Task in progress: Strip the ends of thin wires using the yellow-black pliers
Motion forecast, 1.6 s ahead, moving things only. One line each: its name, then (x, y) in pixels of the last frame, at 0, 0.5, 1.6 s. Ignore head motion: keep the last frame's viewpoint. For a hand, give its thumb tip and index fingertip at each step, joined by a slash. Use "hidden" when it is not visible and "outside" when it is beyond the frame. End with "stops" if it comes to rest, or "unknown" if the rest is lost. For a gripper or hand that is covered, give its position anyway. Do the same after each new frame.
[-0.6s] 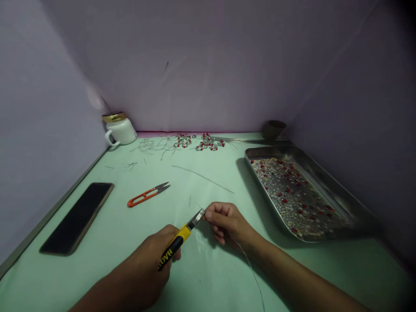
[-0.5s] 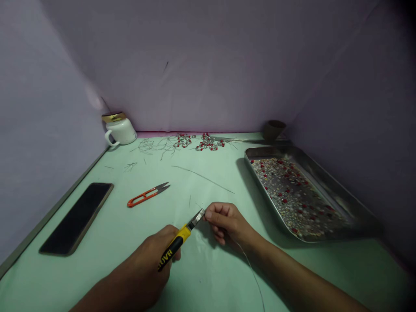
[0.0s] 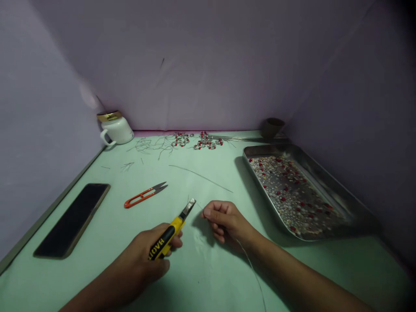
yellow-black cutter tool: (172, 231) (175, 238) (104, 201)
long thin wire: (245, 253) (244, 253) outside
left hand: (162, 266)/(177, 251) (159, 274)/(182, 253) (125, 223)/(120, 212)
right hand: (203, 212)/(204, 218) (203, 212)/(204, 219) (220, 242)/(223, 243)

